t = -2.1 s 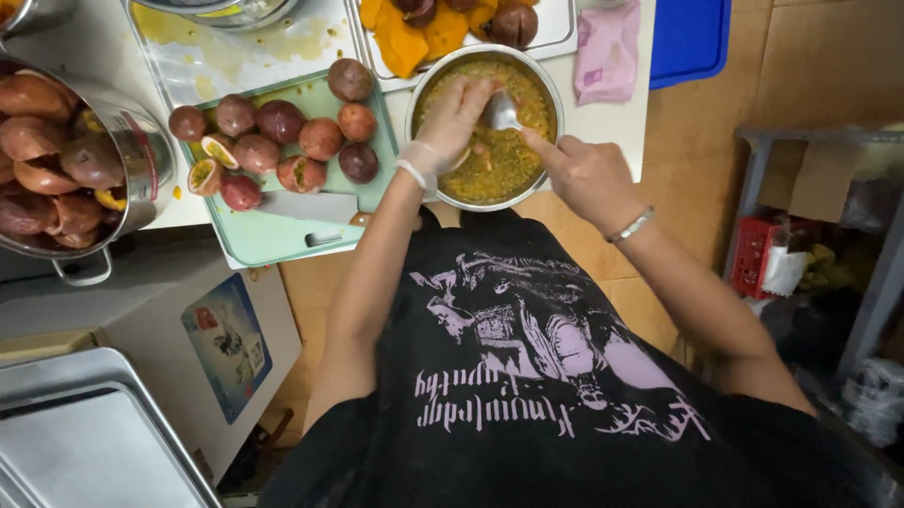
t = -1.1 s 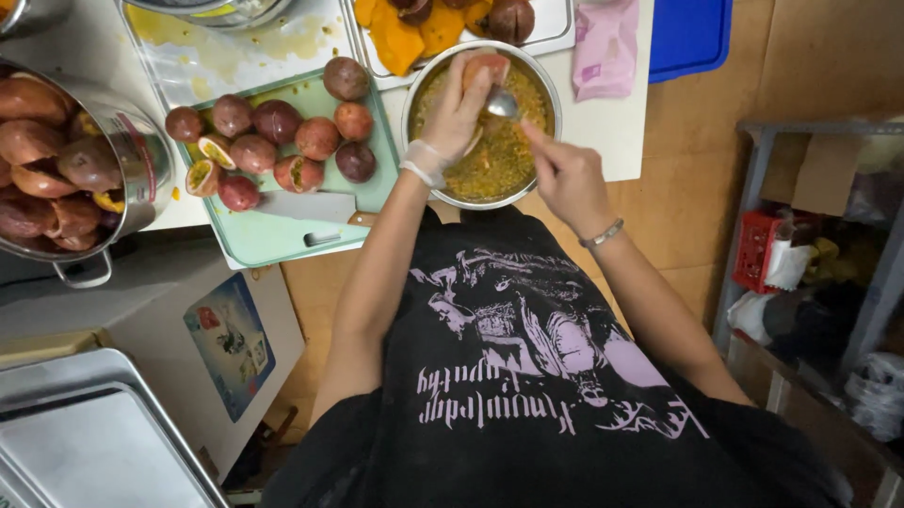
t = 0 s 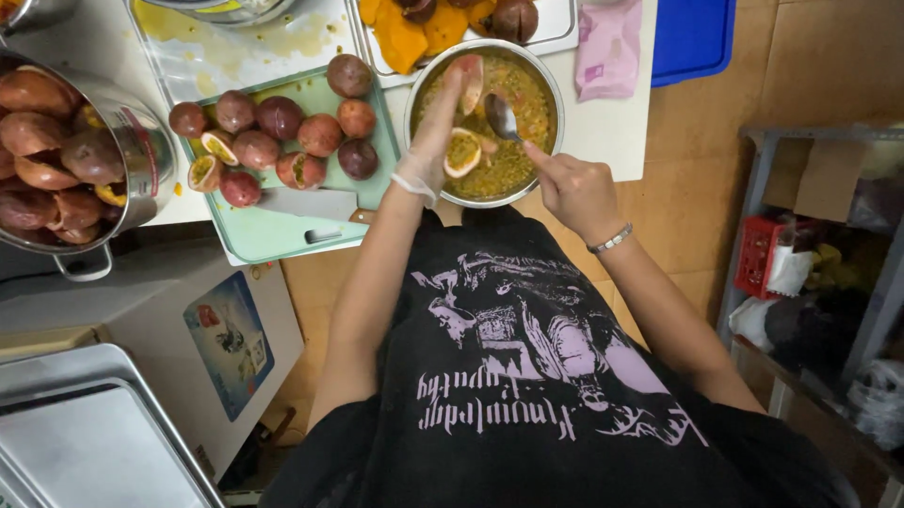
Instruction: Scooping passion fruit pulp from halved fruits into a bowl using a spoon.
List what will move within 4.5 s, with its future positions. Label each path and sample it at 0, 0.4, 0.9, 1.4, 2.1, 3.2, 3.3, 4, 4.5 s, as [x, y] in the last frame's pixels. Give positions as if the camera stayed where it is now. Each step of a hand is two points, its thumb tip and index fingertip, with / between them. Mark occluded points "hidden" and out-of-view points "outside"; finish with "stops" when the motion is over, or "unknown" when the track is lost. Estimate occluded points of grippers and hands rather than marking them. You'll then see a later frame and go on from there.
metal spoon: [511, 131] [509, 131] [513, 142] [502, 144] [490, 127] [501, 142] [502, 142] [543, 141] [544, 146]
halved reddish passion fruit: [465, 116] [462, 114] [461, 106] [476, 70] [458, 65] [461, 66] [464, 67] [376, 22] hidden
left hand: [457, 70]/[480, 65] [443, 75]/[486, 72] [445, 74]/[479, 65] [484, 65]/[480, 40] [463, 50]/[464, 28] [436, 50]/[459, 28] [434, 48]/[459, 27] outside [380, 5]/[379, 15]
right hand: [541, 168]/[523, 144] [538, 165]/[522, 145] [548, 172]/[534, 152] [535, 175]/[515, 157] [522, 169]/[505, 139] [523, 178]/[513, 159] [524, 179]/[513, 159] [563, 175]/[556, 152] [565, 179]/[558, 158]

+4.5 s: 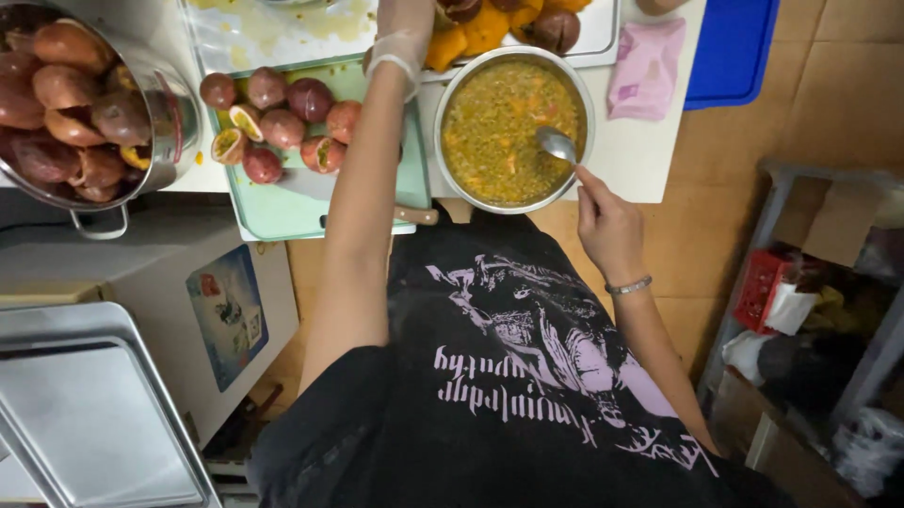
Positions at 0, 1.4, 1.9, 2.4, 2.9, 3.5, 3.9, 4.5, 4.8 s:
metal spoon: [565, 154] [551, 137] [532, 140] [535, 150] [534, 131] [528, 135] [525, 142] [533, 114] [526, 132]
brownish-purple passion fruit: [369, 62] [493, 114] [499, 106] [500, 126] [508, 126] [507, 120] [503, 122] [505, 122] [496, 114]
left hand: outside/[413, 2] [480, 100]/[496, 80] [505, 101]/[509, 93] [498, 82]/[510, 86] [493, 84]/[525, 89] [489, 73]/[522, 86] [487, 76]/[518, 87] [488, 74]/[517, 78] [480, 66]/[515, 78]
right hand: [581, 189]/[577, 167] [576, 176]/[571, 153] [559, 179]/[551, 153] [564, 184]/[550, 157] [561, 175]/[551, 144] [549, 183]/[543, 149] [551, 183]/[537, 155] [551, 169]/[542, 133] [549, 176]/[539, 147]

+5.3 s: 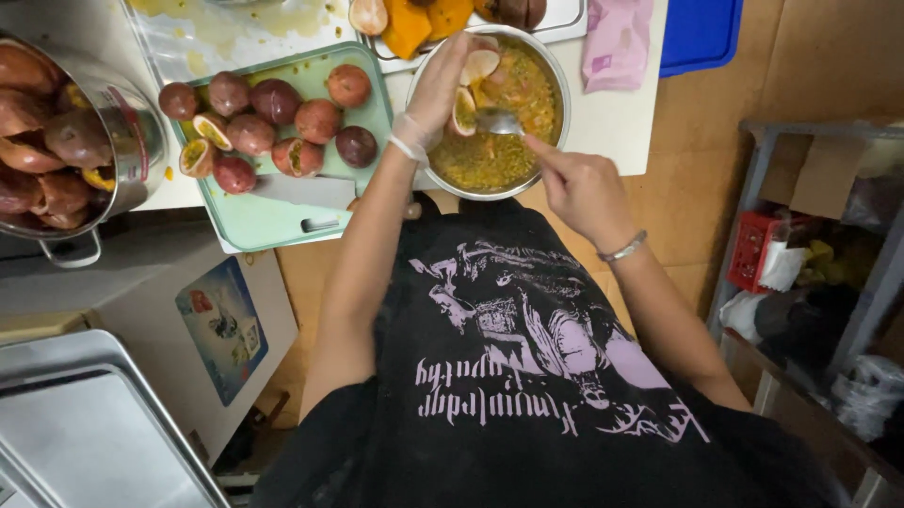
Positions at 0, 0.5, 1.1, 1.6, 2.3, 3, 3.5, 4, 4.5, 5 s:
metal spoon: [511, 128] [499, 113] [498, 134] [502, 140] [506, 121] [504, 141] [511, 131] [499, 130] [509, 137] [507, 118]
brownish-purple passion fruit: [470, 87] [475, 68] [487, 92] [489, 88] [498, 84] [507, 77] [501, 80] [494, 57] [483, 57] [490, 61]
left hand: [462, 32]/[490, 45] [448, 27]/[474, 22] [492, 54]/[501, 55] [496, 45]/[508, 52] [506, 51]/[508, 55] [505, 42]/[516, 47] [492, 46]/[497, 38] [500, 52]/[500, 35] [490, 51]/[486, 30] [495, 54]/[488, 36]
right hand: [545, 162]/[526, 134] [528, 159]/[513, 124] [538, 171]/[513, 144] [541, 174]/[513, 147] [547, 160]/[521, 130] [537, 165]/[524, 149] [565, 175]/[539, 146] [527, 172]/[517, 144] [533, 166]/[525, 154] [536, 163]/[514, 127]

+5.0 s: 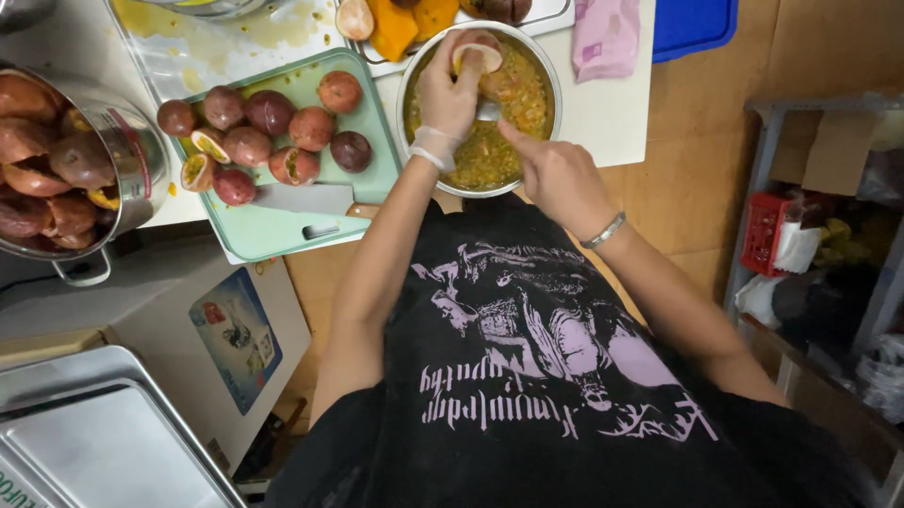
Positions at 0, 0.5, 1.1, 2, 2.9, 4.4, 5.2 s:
metal spoon: [493, 114] [496, 131] [492, 124] [496, 136] [513, 128] [487, 132] [534, 111]
brownish-purple passion fruit: [475, 59] [457, 64] [459, 58] [447, 62] [425, 55] [468, 56] [451, 86]
left hand: [478, 52]/[471, 34] [460, 54]/[460, 37] [463, 46]/[467, 34] [434, 38]/[436, 24] [404, 26]/[420, 25] [470, 41]/[468, 40] [454, 48]/[476, 52]
right hand: [525, 158]/[501, 123] [532, 154]/[510, 138] [521, 155]/[499, 130] [526, 169]/[506, 141] [552, 170]/[524, 138] [539, 176]/[505, 141] [567, 155]/[542, 122]

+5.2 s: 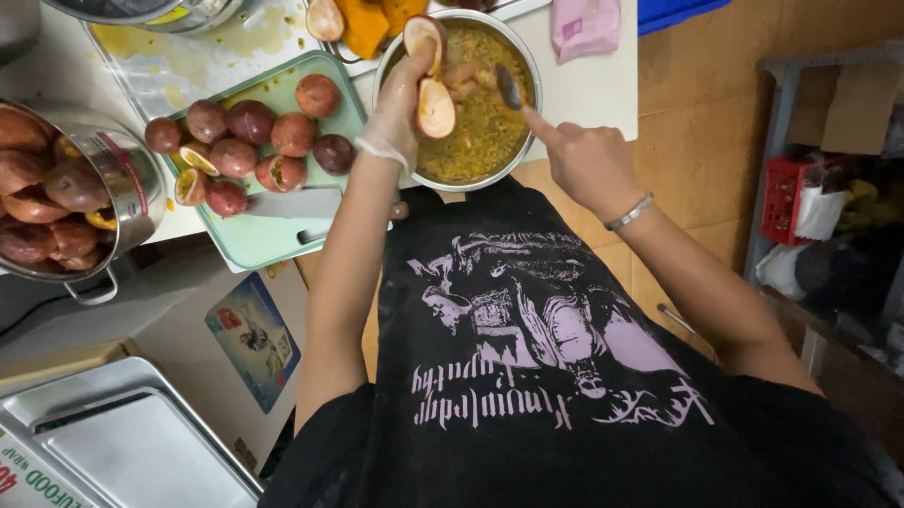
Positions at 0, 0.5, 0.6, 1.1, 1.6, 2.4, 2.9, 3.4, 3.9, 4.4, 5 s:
metal spoon: [514, 97] [484, 95] [484, 97] [484, 97] [502, 88] [522, 97] [524, 129] [520, 120] [419, 132] [447, 129] [454, 109]
brownish-purple passion fruit: [429, 78] [448, 80] [448, 81] [448, 83] [445, 87] [417, 72] hidden hidden hidden hidden hidden
orange-red passion fruit: [316, 96] [316, 96] [316, 96] [316, 96] [316, 96] [316, 96] [316, 96] [316, 96] [320, 102] [402, 96] [433, 93]
left hand: [428, 38]/[452, 40] [439, 46]/[455, 45] [441, 45]/[464, 48] [430, 44]/[466, 44] [432, 44]/[471, 38] [403, 29]/[441, 26] unknown
right hand: [552, 140]/[523, 108] [521, 141]/[498, 104] [519, 142]/[495, 105] [522, 140]/[496, 107] [538, 129]/[512, 97] [556, 138]/[529, 112] [549, 162]/[536, 137] [541, 154]/[532, 125] [447, 173]/[440, 147] [482, 170]/[470, 141] [491, 145]/[469, 118]

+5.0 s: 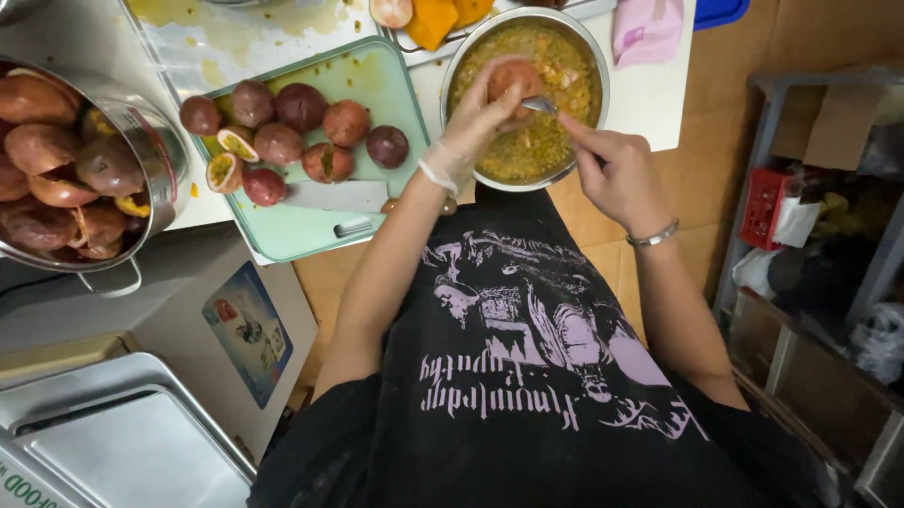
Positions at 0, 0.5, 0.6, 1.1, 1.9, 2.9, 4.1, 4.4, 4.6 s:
metal spoon: [547, 107] [528, 119] [540, 88] [544, 82] [542, 100] [531, 125] [538, 111] [535, 115] [546, 118]
orange-red passion fruit: [514, 89] [500, 86] [505, 88] [509, 88] [510, 100] [505, 88] [497, 51] stops
left hand: [517, 88]/[522, 64] [480, 39]/[507, 46] [489, 43]/[509, 38] [499, 51]/[513, 51] [492, 55]/[519, 55] [483, 47]/[506, 43] [480, 21]/[483, 5] [486, 9]/[491, 4] [487, 1]/[498, 15]
right hand: [580, 146]/[562, 118] [569, 159]/[550, 121] [570, 147]/[556, 104] [570, 145]/[556, 101] [575, 150]/[556, 113] [557, 171]/[547, 132] [575, 160]/[553, 120] [573, 160]/[553, 123] [573, 153]/[561, 124]

